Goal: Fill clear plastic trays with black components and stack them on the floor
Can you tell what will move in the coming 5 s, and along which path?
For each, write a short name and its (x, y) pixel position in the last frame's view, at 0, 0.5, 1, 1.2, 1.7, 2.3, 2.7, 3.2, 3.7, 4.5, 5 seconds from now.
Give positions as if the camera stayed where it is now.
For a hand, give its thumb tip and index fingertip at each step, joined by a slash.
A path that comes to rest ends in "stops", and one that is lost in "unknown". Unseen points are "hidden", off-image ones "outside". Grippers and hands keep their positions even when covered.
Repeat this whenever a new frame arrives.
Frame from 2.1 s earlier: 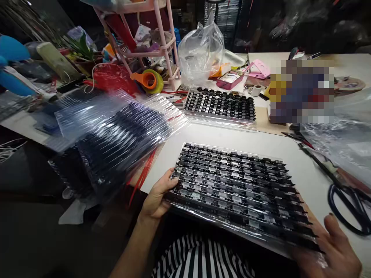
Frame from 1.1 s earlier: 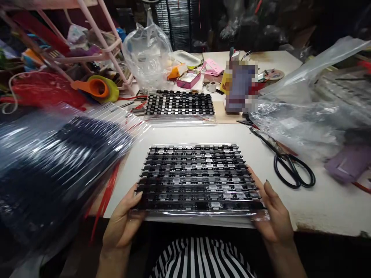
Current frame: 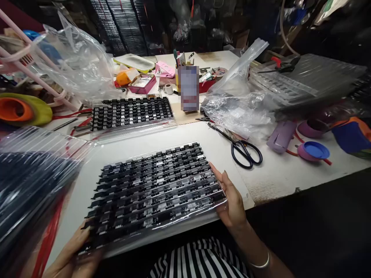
clear ribbed plastic tray: (155, 189) (156, 184) (156, 179) (157, 178) (156, 177) (157, 175) (156, 175) stops
batch of black components: (155, 187) (156, 181) (156, 177) (157, 176) (156, 174) (156, 172) (155, 173) (155, 173) (153, 174) (154, 173) (153, 171)
right hand: (214, 172)/(199, 163) (210, 176)/(201, 164) (207, 174)/(194, 169) (208, 174)/(195, 169) (206, 174)/(200, 169) (209, 174)/(203, 168) (210, 178)/(201, 170) (210, 180)/(202, 173) (209, 183)/(201, 178) (208, 184)/(193, 184) (207, 184)/(195, 184)

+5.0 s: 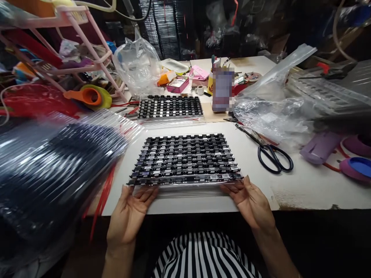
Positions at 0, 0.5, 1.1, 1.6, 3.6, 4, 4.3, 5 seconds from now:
clear ribbed plastic tray: (185, 158) (188, 159) (186, 157) (187, 155) (181, 157) (188, 154) (192, 158) (180, 174)
batch of black components: (185, 156) (187, 156) (185, 155) (187, 153) (181, 153) (188, 152) (191, 156) (181, 171)
left hand: (119, 187)/(125, 182) (119, 187)/(125, 183) (114, 185)/(120, 181) (109, 181)/(118, 175) (107, 173)/(114, 165) (113, 176)/(121, 171) (116, 178)/(125, 172) (139, 205)/(134, 189)
right hand: (233, 176)/(221, 174) (233, 177)/(224, 178) (232, 178)/(220, 182) (239, 177)/(222, 177) (243, 172)/(225, 174) (240, 175)/(229, 177) (232, 197)/(223, 201) (217, 161)/(212, 155)

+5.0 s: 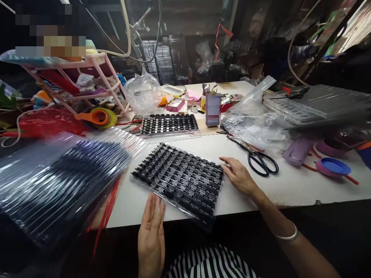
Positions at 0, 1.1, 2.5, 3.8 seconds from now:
clear ribbed plastic tray: (181, 181) (187, 180) (184, 180) (184, 174)
left hand: (146, 209)/(140, 196) (117, 180)/(119, 173) (131, 174)/(130, 168) (125, 175)/(124, 165)
right hand: (211, 166)/(207, 162) (245, 181)/(237, 176) (215, 161)/(211, 157) (234, 156)/(224, 153)

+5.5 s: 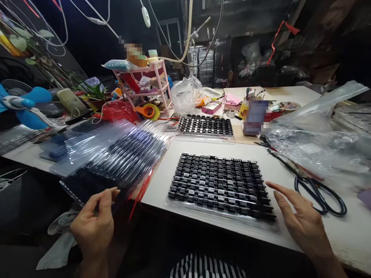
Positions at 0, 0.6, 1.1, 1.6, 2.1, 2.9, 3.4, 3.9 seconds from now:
clear ribbed plastic tray: (125, 154) (122, 140) (124, 165) (217, 181) (219, 185) (217, 185) (219, 183) (221, 183)
right hand: (262, 198)/(255, 186) (221, 221)/(210, 217) (211, 193)/(208, 192) (258, 188)/(255, 177) (254, 176)/(249, 166) (240, 177)/(241, 166) (246, 180)/(244, 169) (252, 184)/(250, 172)

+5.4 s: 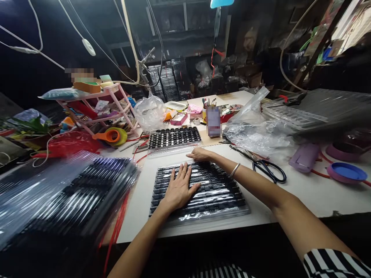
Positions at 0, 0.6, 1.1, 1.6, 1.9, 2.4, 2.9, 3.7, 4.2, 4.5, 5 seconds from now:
clear ribbed plastic tray: (196, 190) (196, 190) (196, 190) (196, 190) (196, 190) (196, 190) (196, 190) (203, 202) (195, 182) stops
batch of black components: (196, 188) (196, 188) (196, 188) (196, 188) (196, 188) (196, 188) (196, 188) (203, 203) (195, 184) stops
clear ribbed plastic tray: (196, 186) (196, 186) (196, 186) (196, 186) (196, 186) (196, 186) (196, 186) (203, 205) (196, 186) stops
left hand: (188, 184)/(181, 167) (180, 178)/(172, 167) (186, 172)/(175, 169) (163, 173)/(168, 167) (165, 173)/(170, 169) (166, 175)/(172, 170) (153, 192)/(152, 180) (126, 210)/(133, 199) (150, 178)/(145, 178) (164, 188)/(166, 177) (166, 189)/(167, 176)
right hand: (174, 158)/(182, 161) (176, 154)/(182, 157) (171, 158)/(177, 161) (163, 161)/(172, 165) (165, 161)/(171, 163) (165, 159)/(169, 161) (205, 181)/(200, 170) (239, 190)/(225, 180) (213, 167)/(218, 165) (190, 204)/(188, 202) (178, 210)/(180, 212)

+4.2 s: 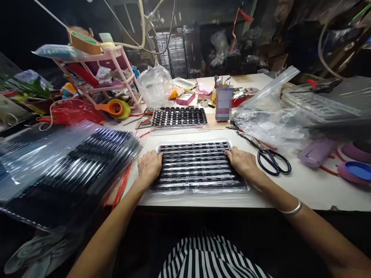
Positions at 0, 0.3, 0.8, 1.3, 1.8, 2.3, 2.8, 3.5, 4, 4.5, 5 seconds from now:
clear ribbed plastic tray: (196, 164) (197, 165) (197, 165) (197, 165) (197, 165) (197, 165) (197, 165) (197, 167) (201, 162) (214, 125) (220, 125)
left hand: (151, 155)/(147, 155) (164, 166)/(167, 156) (167, 168)/(168, 156) (164, 167)/(166, 158) (167, 170)/(167, 158) (178, 175)/(175, 158) (178, 176)/(176, 158) (146, 170)/(149, 160) (154, 171)/(155, 160) (135, 158)/(139, 156) (172, 156)/(173, 157)
right hand: (216, 153)/(221, 151) (189, 184)/(187, 181) (176, 187)/(178, 190) (168, 190)/(165, 189) (167, 187)/(165, 186) (194, 170)/(192, 160) (194, 163)/(195, 148) (218, 163)/(222, 156) (227, 153)/(226, 145) (247, 139)/(240, 134) (256, 147)/(250, 137)

